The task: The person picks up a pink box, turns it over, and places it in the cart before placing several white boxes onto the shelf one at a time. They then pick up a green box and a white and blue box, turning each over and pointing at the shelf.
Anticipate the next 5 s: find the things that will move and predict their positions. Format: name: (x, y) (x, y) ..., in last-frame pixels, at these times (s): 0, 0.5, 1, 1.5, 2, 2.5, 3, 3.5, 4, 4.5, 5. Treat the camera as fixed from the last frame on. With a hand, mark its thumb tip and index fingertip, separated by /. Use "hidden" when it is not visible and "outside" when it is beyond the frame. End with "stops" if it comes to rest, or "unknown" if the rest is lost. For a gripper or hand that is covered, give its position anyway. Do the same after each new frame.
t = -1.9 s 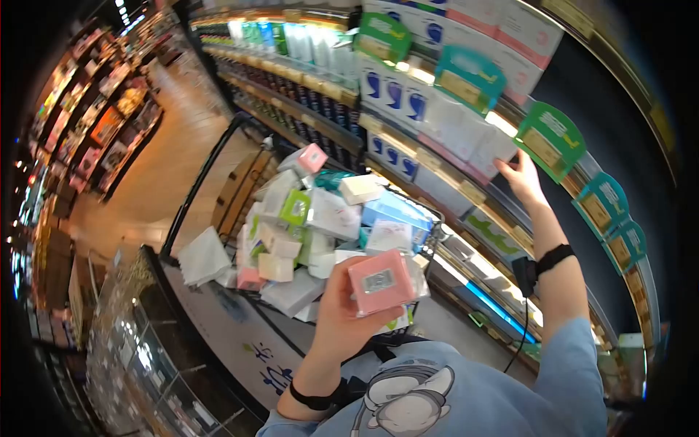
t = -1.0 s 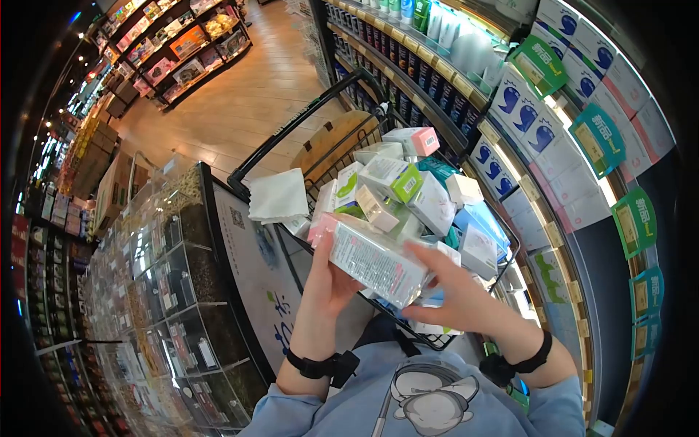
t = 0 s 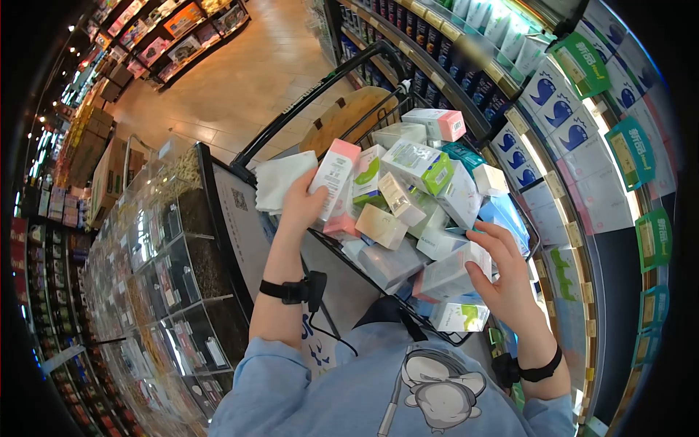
white and pink tall box marked 2: (453, 273) (453, 273) (510, 290) (559, 291) (583, 291) (598, 313) (595, 289) (590, 301) (577, 294) (571, 304) (576, 302)
left hand: (328, 189)/(324, 172) (318, 197)/(314, 178) (443, 323)/(461, 261) (501, 280)/(524, 296) (559, 315)/(555, 280) (549, 334)/(587, 315) (572, 329)/(566, 273) (563, 310)/(562, 307) (547, 299)/(556, 295) (562, 298)/(577, 313) (584, 296)/(561, 289)
right hand: (472, 266)/(474, 235) (496, 281)/(506, 241) (515, 308)/(532, 262) (593, 289)/(585, 263) (606, 297)/(601, 272) (608, 319)/(596, 283) (607, 318)/(606, 271) (605, 311)/(591, 274) (598, 303)/(593, 273) (591, 289)/(564, 277) (594, 290)/(565, 289)

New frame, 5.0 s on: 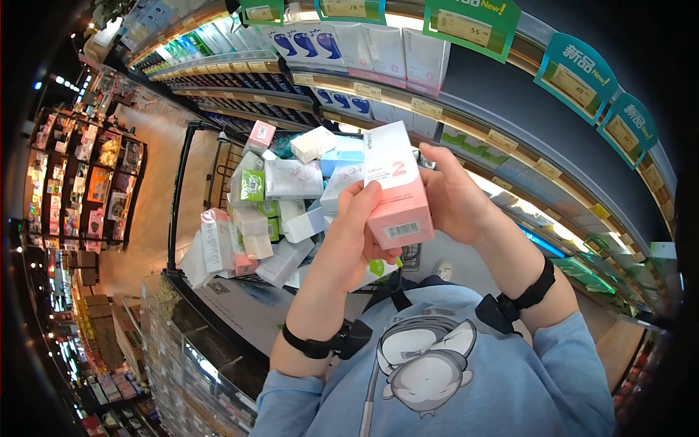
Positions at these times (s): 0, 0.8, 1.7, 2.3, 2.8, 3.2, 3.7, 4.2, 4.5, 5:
white and pink tall box marked 2: (395, 184) (412, 190) (373, 216) (342, 234) (315, 215) (210, 227) (220, 225) (224, 231) stops
small cream box: (251, 221) (251, 221) (251, 221) (251, 221) (251, 221) (251, 221) (252, 222) (272, 220) (291, 204) (315, 50)
left hand: (363, 179)/(380, 184) (382, 162)/(391, 183) (353, 242)/(352, 209) (315, 216)/(308, 180) (290, 238)/(288, 201) (213, 256)/(198, 234) (234, 244)/(206, 228) (223, 240)/(201, 212) (239, 223)/(239, 185) (229, 91)/(206, 45)
right hand: (420, 149)/(390, 178) (425, 145)/(386, 175) (375, 215)/(380, 203) (338, 240)/(346, 213) (310, 221)/(325, 191) (219, 249)/(227, 211) (245, 238)/(238, 213) (239, 203)/(247, 197) (252, 172)/(257, 178) (263, 51)/outside

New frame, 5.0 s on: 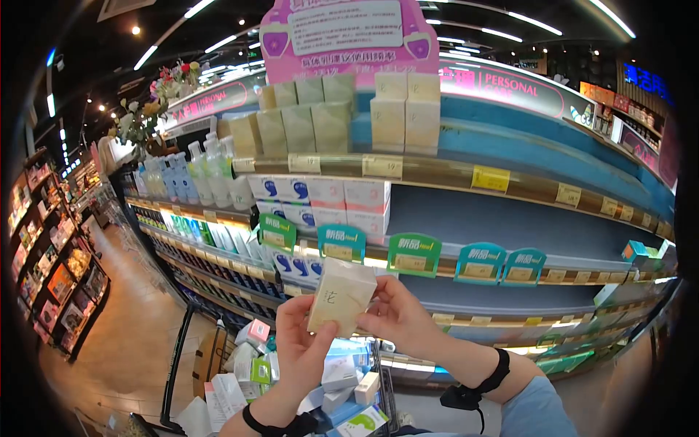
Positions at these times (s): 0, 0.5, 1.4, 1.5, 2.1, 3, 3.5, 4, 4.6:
small cream box: (342, 297) (384, 111) (384, 126) (383, 126) hidden hidden hidden (381, 127) (381, 127)
small cream box: (262, 416) (262, 416) (262, 416) (262, 416) (262, 416) (268, 409) (311, 357) (366, 284) (420, 213)
left hand: (331, 327)/(311, 299) (379, 173)/(363, 120) (390, 160)/(360, 132) (388, 160)/(358, 129) (190, 367)/(194, 362) (275, 420)/(258, 401) (310, 369)/(304, 351) (368, 334)/(349, 294) (416, 232)/(413, 205)
right hand: (356, 318)/(359, 287) (418, 127)/(422, 100) (409, 144)/(408, 138) (407, 146)/(408, 138) (313, 333)/(310, 330) (279, 416)/(272, 395) (325, 347)/(315, 340) (372, 310)/(384, 281) (445, 219)/(435, 196)

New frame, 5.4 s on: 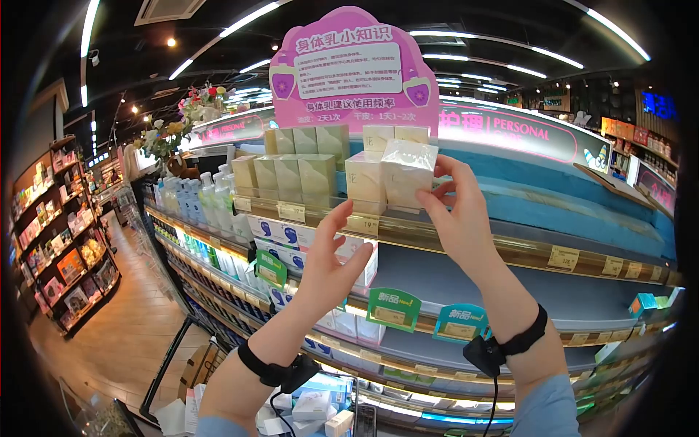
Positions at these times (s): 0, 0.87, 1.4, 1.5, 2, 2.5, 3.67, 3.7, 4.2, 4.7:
small cream box: (339, 424) (339, 424) (339, 424) (339, 424) (339, 424) (339, 424) (339, 420) (339, 418) (326, 387) (354, 349)
left hand: (368, 250)/(347, 202) (372, 230)/(354, 187) (367, 226)/(353, 187) (361, 228)/(346, 189) (273, 379)/(267, 350) (276, 434)/(275, 431) outside/(315, 402) (328, 436)/(316, 401) (319, 404)/(304, 375) (348, 367)/(339, 339)
right hand: (421, 196)/(431, 161) (410, 193)/(429, 170) (410, 203)/(431, 188) (416, 207)/(436, 184) (354, 361)/(354, 356) (340, 410)/(338, 406) (334, 401)/(311, 396) (333, 399)/(310, 395) (331, 388)/(326, 376) (374, 359)/(377, 324)

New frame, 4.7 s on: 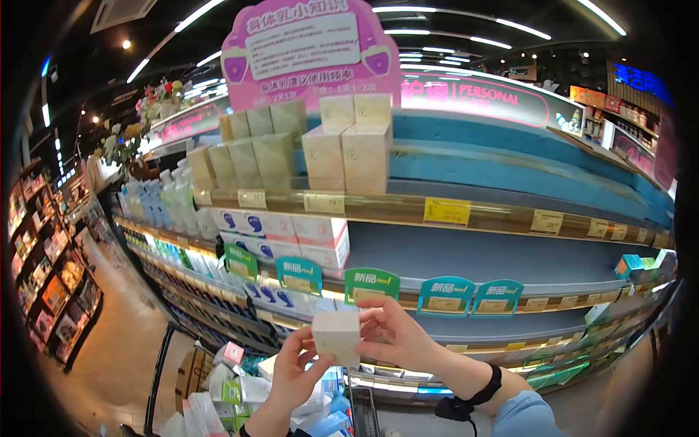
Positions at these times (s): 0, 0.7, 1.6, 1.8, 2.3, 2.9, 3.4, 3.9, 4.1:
small cream box: (324, 157) (324, 157) (324, 157) (324, 157) (326, 157) (315, 156) (309, 157) stops
small cream box: (366, 157) (366, 157) (366, 157) (366, 157) (366, 157) (358, 157) (348, 157) stops
small cream box: (336, 338) (408, 236) (419, 152) (411, 154) (409, 156) (399, 156) (388, 156) stops
left hand: (332, 358)/(318, 329) (361, 302)/(340, 255) (315, 228)/(294, 184) (315, 217)/(293, 169) (324, 199)/(305, 150) (319, 214)/(302, 167) (316, 214)/(297, 174) (341, 226)/(331, 180) (341, 227)/(330, 179)
right hand: (358, 349)/(356, 309) (417, 265)/(421, 217) (425, 154)/(432, 138) (418, 156)/(426, 143) (412, 158)/(418, 148) (404, 158)/(411, 150) (394, 159)/(401, 150) (393, 158)/(406, 145) (397, 155)/(411, 135)

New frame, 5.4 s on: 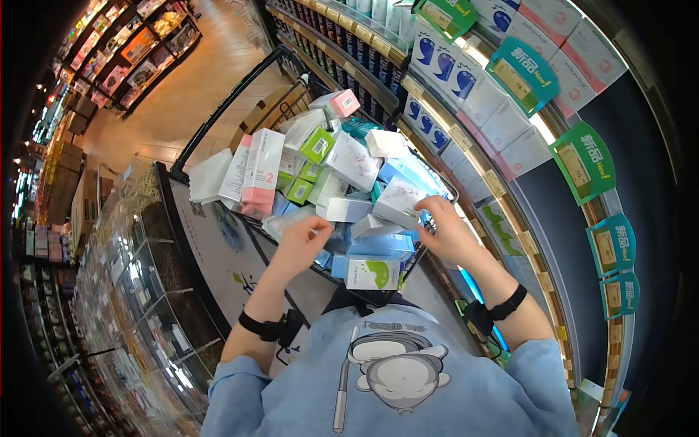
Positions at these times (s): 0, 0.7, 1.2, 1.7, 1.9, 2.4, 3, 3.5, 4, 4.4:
small cream box: (386, 144) (378, 142) (399, 156) (525, 212) (579, 168) hidden hidden hidden hidden hidden
left hand: (329, 234)/(329, 228) (339, 251)/(340, 238) (380, 189)/(393, 180) (468, 192)/(480, 168) (526, 163)/(529, 141) unknown
right hand: (422, 226)/(420, 211) (383, 156)/(370, 131) (415, 200)/(443, 145) (544, 233)/(552, 156) (572, 225)/(586, 175) unknown

